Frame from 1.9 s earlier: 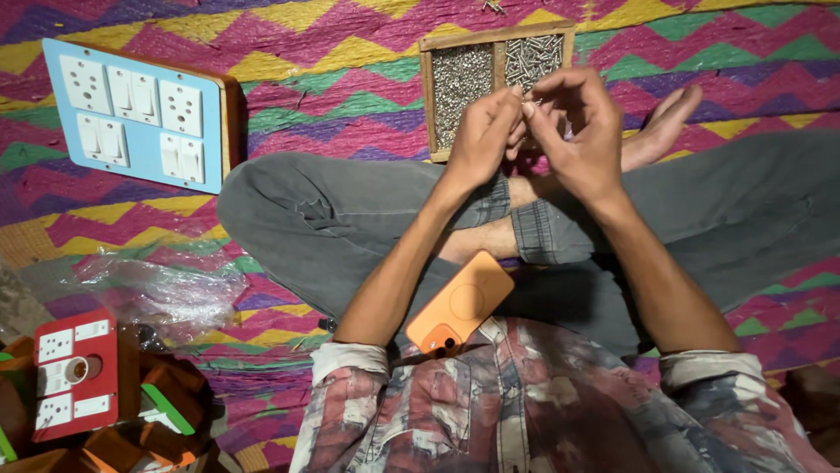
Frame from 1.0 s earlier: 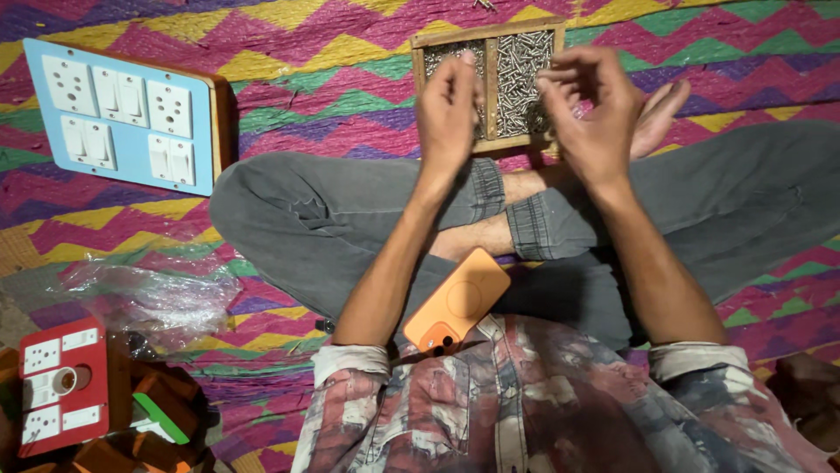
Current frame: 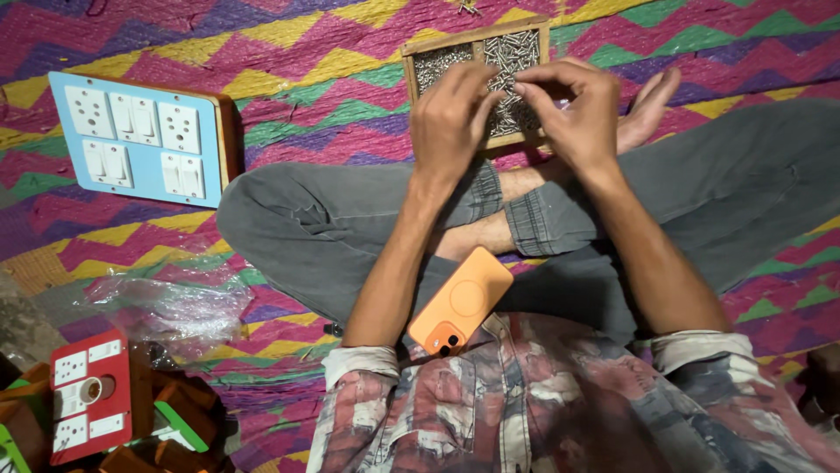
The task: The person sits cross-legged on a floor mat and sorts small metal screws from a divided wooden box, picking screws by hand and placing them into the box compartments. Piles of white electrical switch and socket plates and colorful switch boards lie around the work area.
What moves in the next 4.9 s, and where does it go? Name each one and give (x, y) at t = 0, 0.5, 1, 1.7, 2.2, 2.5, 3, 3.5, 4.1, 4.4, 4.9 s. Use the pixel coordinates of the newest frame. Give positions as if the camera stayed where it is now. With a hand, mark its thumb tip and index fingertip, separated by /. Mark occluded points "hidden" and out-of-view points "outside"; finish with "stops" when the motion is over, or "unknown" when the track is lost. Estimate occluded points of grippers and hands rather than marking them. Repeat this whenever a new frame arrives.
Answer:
small metal screw: hidden hidden outside (544, 56) (534, 98) (520, 94) (521, 95) (534, 72) (510, 88) (526, 71) hidden
left hand: (502, 94)/(494, 70) (410, 44)/(412, 52) (403, 42)/(413, 46) (512, 91)/(502, 68) (517, 120)/(526, 92) (506, 99)/(511, 94) (508, 99)/(512, 95) (497, 91)/(503, 90) (501, 99)/(505, 97) (476, 80)/(485, 86) (462, 64)/(455, 77)
right hand: (519, 87)/(519, 74) (546, 8)/outside outside (573, 56)/(553, 49) (540, 99)/(543, 93) (530, 94)/(533, 86) (527, 89)/(530, 69) (531, 76)/(537, 55) (520, 94)/(519, 81) (526, 78)/(527, 70) (504, 87)/(502, 72)

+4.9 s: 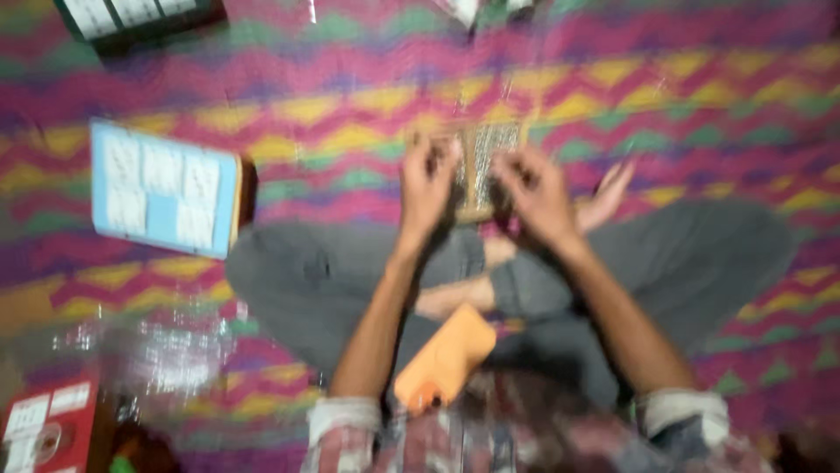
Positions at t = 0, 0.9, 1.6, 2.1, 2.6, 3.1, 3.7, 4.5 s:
left hand: (458, 146)/(451, 157) (434, 173)/(427, 167) (491, 259)/(458, 250) (509, 281)/(501, 264) (484, 292)/(474, 263) (477, 268)/(459, 252) (494, 248)/(472, 231) (502, 244)/(485, 242)
right hand: (495, 168)/(493, 155) (491, 178)/(497, 170) (500, 216)/(506, 203) (471, 304)/(458, 279) (448, 307)/(444, 277) (448, 243)/(452, 234) (446, 95)/(468, 93) (480, 60)/(486, 56)

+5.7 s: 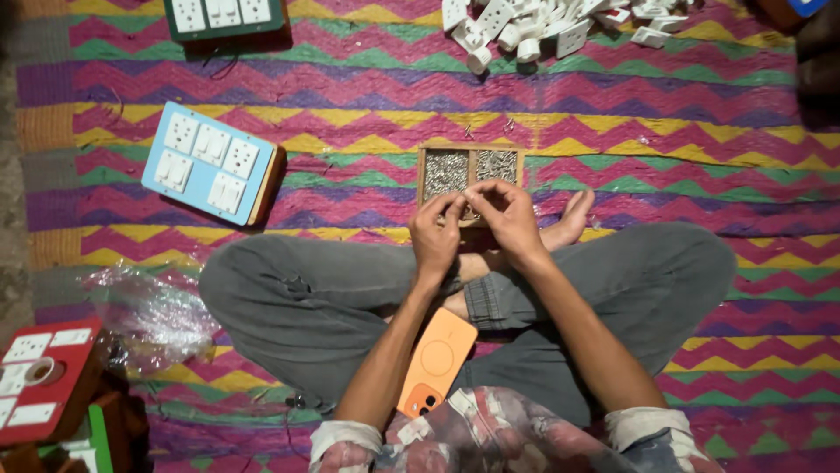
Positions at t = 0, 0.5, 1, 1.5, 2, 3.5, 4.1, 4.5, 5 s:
small metal screw: (465, 193) (466, 191) (462, 193) (459, 194) (461, 194) (450, 188) (494, 177) hidden hidden
left hand: (459, 198)/(460, 195) (456, 196)/(463, 198) (459, 198)/(465, 198) (457, 200)/(462, 202) (456, 199)/(462, 200) (448, 182)/(454, 192) (425, 182)/(440, 197) (425, 183)/(440, 199) (437, 167)/(449, 179)
right hand: (470, 196)/(468, 193) (472, 197)/(470, 189) (467, 199)/(467, 192) (466, 200)/(466, 193) (467, 198)/(466, 189) (454, 190)/(449, 184) (499, 175)/(497, 171) (512, 122)/(516, 115) (487, 118)/(498, 111)

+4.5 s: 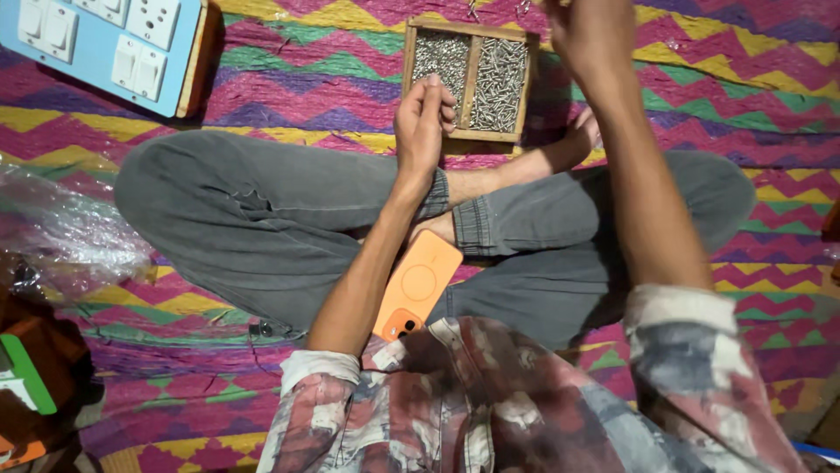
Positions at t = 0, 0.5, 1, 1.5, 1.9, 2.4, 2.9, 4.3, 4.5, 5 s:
small metal screw: hidden hidden hidden (474, 45) (466, 79) (452, 92) (451, 96) (447, 99) (448, 98) (436, 100)
left hand: (432, 81)/(447, 103) (447, 60)/(459, 77) (455, 40)/(455, 47) (469, 44)/(467, 28) (460, 83)/(457, 72) (451, 91)/(450, 93) (447, 99)/(450, 101) (444, 101)/(446, 102) (445, 100)/(445, 103) (434, 95)/(441, 109)
right hand: (549, 5)/outside outside outside (477, 58)/(476, 48) (472, 85)/(474, 67) (455, 97)/(456, 86) (456, 98)/(456, 90) (455, 101)/(451, 94) (456, 97)/(456, 84) (445, 106)/(444, 98)

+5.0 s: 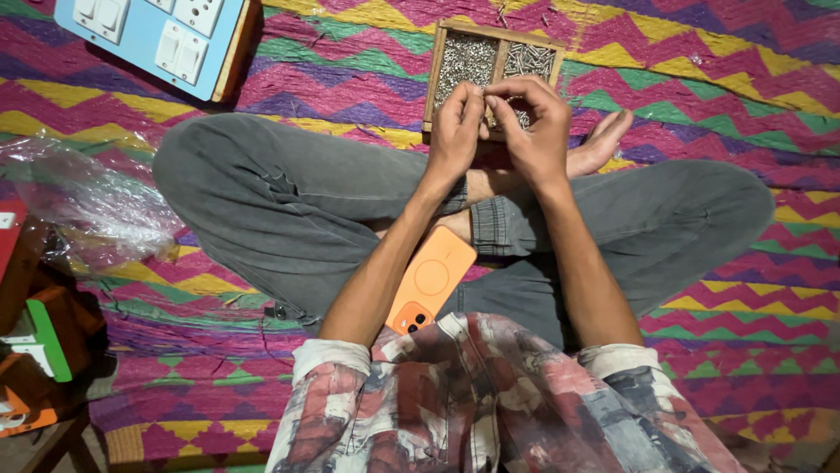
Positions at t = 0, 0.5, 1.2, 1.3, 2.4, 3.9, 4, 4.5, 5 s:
small metal screw: hidden hidden hidden hidden hidden outside outside (509, 103) (498, 104)
left hand: (480, 87)/(485, 104) (447, 75)/(459, 99) (448, 74)/(469, 102) (449, 76)/(469, 103) (448, 51)/(466, 79) (432, 58)/(460, 82) (393, 58)/(448, 66) (500, 103)/(500, 85) (494, 117)/(497, 101)
right hand: (494, 99)/(494, 89) (501, 91)/(506, 64) (539, 95)/(542, 90) (534, 101)/(535, 95) (528, 9)/(538, 15) outside outside (517, 112)/(518, 93) (506, 105)/(513, 98)

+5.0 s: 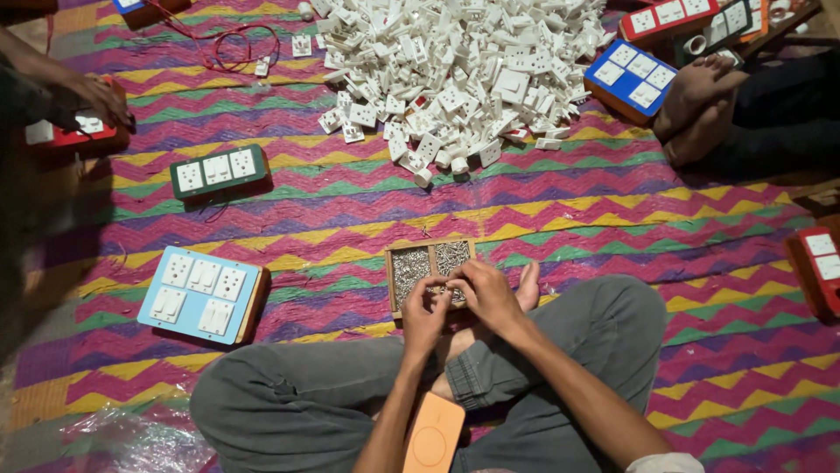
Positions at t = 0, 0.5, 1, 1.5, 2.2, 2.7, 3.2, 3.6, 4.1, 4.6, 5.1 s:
small metal screw: (448, 284) (444, 286) (440, 286) (435, 285) (454, 274) (452, 272) (446, 266) (445, 263) (436, 273) stops
left hand: (449, 293)/(447, 282) (442, 291)/(441, 285) (439, 290)/(441, 286) (433, 287)/(438, 285) (440, 286)/(442, 283) (440, 278)/(443, 275) (437, 277)/(440, 273) (436, 277)/(438, 272) (436, 278)/(439, 273) (437, 278)/(441, 278) (428, 267)/(443, 284)
right hand: (452, 282)/(455, 276) (450, 281)/(456, 279) (444, 287)/(446, 280) (442, 289)/(444, 280) (452, 277)/(453, 270) (454, 274)/(454, 267) (447, 268)/(446, 260) (447, 267)/(443, 258) (444, 274)/(443, 266) (441, 275)/(438, 270) (433, 277)/(434, 273)

